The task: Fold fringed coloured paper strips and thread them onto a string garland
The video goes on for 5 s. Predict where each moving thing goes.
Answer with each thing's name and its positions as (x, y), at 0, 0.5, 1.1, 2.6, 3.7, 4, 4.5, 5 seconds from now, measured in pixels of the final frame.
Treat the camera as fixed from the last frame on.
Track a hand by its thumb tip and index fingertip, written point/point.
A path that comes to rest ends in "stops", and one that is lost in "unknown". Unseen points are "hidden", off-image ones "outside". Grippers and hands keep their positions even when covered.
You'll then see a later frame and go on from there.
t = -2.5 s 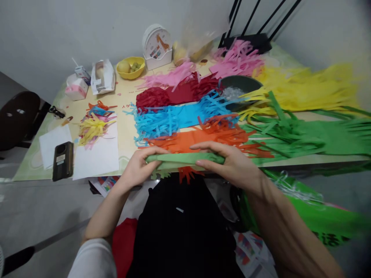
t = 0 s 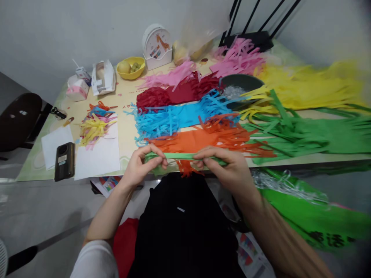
green fringed paper strip: (180, 156) (183, 159) (183, 159) (167, 172) (166, 169) (168, 172) (166, 177) (162, 179)
left hand: (165, 157)/(163, 159) (166, 160)/(168, 155) (164, 162)/(170, 159) (161, 169)/(168, 167) (157, 164)/(163, 165) (161, 164)/(166, 166) (158, 166)/(163, 169) (160, 162)/(162, 164)
right hand: (202, 159)/(193, 160) (200, 161)/(199, 163) (200, 159)/(193, 159) (169, 177)/(165, 177) (218, 93)/(223, 94) (225, 92)/(228, 93) (215, 91)/(217, 88) (218, 97)/(215, 95)

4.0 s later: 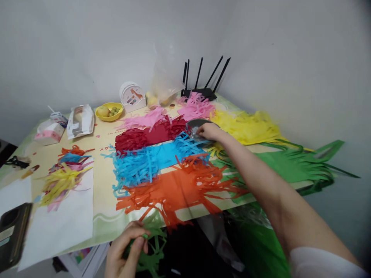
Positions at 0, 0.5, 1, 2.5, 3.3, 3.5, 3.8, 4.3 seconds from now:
green fringed paper strip: (152, 247) (151, 254) (144, 262) outside (146, 277) (142, 275) outside outside
small clear plastic tube: hidden hidden (189, 148) (159, 233) (156, 231) (155, 234) stops
left hand: (142, 235)/(149, 236) (140, 238)/(146, 239) (142, 230)/(145, 231) (157, 244)/(163, 237) (157, 239)/(159, 237) (153, 240)/(157, 238) (154, 242)/(159, 238) (153, 240)/(154, 244)
right hand: (195, 135)/(198, 135) (187, 134)/(188, 131) (189, 149)/(187, 146) (157, 241)/(161, 233) (157, 236)/(155, 236) (157, 238)/(153, 234) (158, 237)/(157, 230) (156, 239)/(156, 232)

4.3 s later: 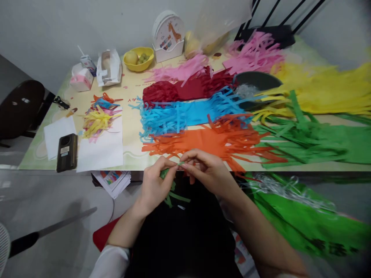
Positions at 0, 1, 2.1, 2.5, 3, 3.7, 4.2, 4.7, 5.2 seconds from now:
green fringed paper strip: (172, 182) (174, 182) (87, 127) (89, 124) stops
orange fringed paper strip: hidden hidden hidden hidden (207, 141) (204, 143) (158, 120) (167, 146) (179, 182)
left hand: (176, 167)/(177, 170) (181, 166)/(180, 169) (109, 125)/(111, 122) (126, 127)/(130, 121) (207, 157)/(204, 147) (200, 141)/(203, 143) (137, 116)/(135, 117) unknown
right hand: (181, 165)/(180, 162) (181, 163)/(181, 165) (186, 166)/(182, 165) (217, 148)/(212, 145) (216, 151)/(211, 152) (214, 152)/(204, 146) (207, 138)/(202, 132) (255, 133)/(241, 137) (192, 172)/(181, 162)

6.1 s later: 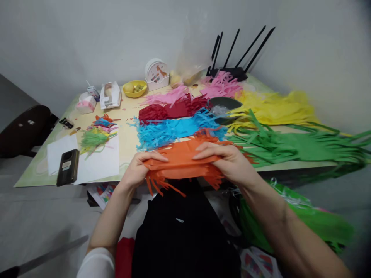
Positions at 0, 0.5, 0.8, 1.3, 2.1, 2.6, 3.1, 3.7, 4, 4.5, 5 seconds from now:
orange fringed paper strip: (181, 163) (177, 159) (178, 158) (178, 154) (175, 149) (174, 150) (174, 151) (173, 151) (173, 152) (173, 149) (174, 158)
left hand: (160, 163)/(165, 162) (154, 165)/(161, 171) (155, 173)/(171, 159) (170, 156)/(157, 161) (156, 150)/(159, 153) (163, 149)/(153, 160) (164, 148)/(161, 149) (163, 149)/(163, 154) (164, 152)/(162, 152) (163, 151)/(167, 149) (161, 157)/(164, 161)
right hand: (206, 160)/(193, 160) (213, 159)/(193, 167) (211, 154)/(193, 164) (201, 162)/(182, 142) (193, 146)/(190, 151) (189, 147)/(186, 149) (187, 146)/(187, 147) (189, 149)/(182, 153) (187, 149)/(182, 147) (186, 150)/(180, 150) (190, 155)/(182, 158)

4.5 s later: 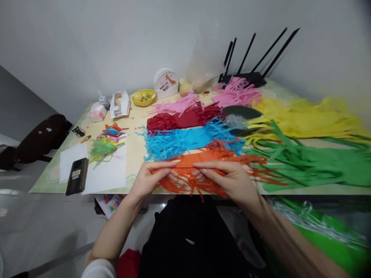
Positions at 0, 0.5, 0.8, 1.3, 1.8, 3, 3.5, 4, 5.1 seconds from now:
orange fringed paper strip: (184, 168) (185, 178) (187, 182) (184, 184) (186, 181) (190, 205) (187, 213) (184, 216) (186, 210)
small clear plastic tube: hidden hidden hidden hidden hidden (238, 111) (207, 144) (188, 175) (183, 182)
left hand: (172, 170)/(177, 166) (171, 176)/(173, 180) (181, 182)/(186, 183) (176, 184)/(186, 182) (178, 185)/(186, 177) (183, 185)/(187, 187) (181, 189)/(186, 191) (181, 190)/(186, 193) (181, 185)/(188, 187)
right hand: (199, 170)/(192, 168) (204, 175)/(194, 179) (202, 186)/(191, 192) (185, 189)/(182, 192) (191, 184)/(187, 184) (238, 112)/(236, 114) (214, 147)/(212, 144) (195, 172)/(195, 170) (189, 173)/(187, 173)

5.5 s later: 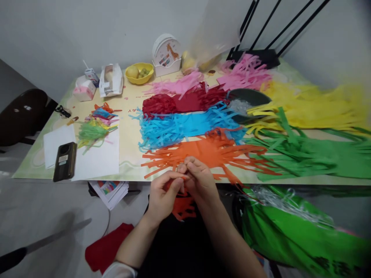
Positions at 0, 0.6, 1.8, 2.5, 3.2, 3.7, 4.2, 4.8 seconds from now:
orange fringed paper strip: (183, 201) (180, 194) (172, 194) (172, 193) (143, 189) (75, 161) (82, 149) (82, 149)
small clear plastic tube: (183, 173) (180, 167) (176, 169) (177, 169) (132, 163) hidden hidden hidden
left hand: (182, 178)/(188, 181) (179, 169)/(179, 171) (176, 172)/(174, 171) (177, 174)/(176, 170) (125, 171)/(127, 174) (110, 140)/(108, 134) (186, 131)/(191, 129) (197, 128)/(192, 123)
right hand: (188, 164)/(186, 165) (184, 166)/(182, 166) (176, 168)/(176, 171) (177, 168)/(177, 171) (176, 168)/(173, 161) (204, 142)/(202, 140) (201, 132)/(200, 134) (201, 126)/(201, 128)

